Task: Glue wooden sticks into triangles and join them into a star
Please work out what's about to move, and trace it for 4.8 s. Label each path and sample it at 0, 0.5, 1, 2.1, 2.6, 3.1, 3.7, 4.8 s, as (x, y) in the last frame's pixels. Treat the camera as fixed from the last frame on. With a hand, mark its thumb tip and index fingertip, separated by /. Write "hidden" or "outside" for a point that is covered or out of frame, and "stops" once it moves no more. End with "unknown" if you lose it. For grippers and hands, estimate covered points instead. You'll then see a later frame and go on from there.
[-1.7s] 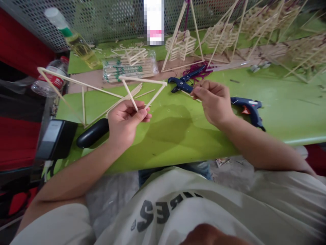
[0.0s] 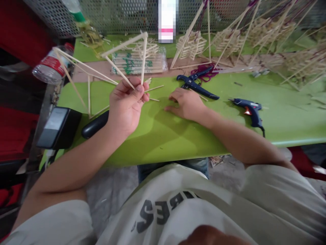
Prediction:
small wooden stick triangle: (130, 59) (135, 64) (138, 66) (139, 69) (141, 70) stops
left hand: (146, 84)/(138, 84) (150, 87)/(142, 87) (152, 88)/(144, 88) (149, 89)/(144, 88) (150, 92)/(145, 89) (150, 95)/(145, 89) stops
right hand: (168, 106)/(170, 102) (180, 96)/(182, 99) (171, 102)/(170, 105) (180, 109)/(176, 110) (189, 91)/(186, 94) unknown

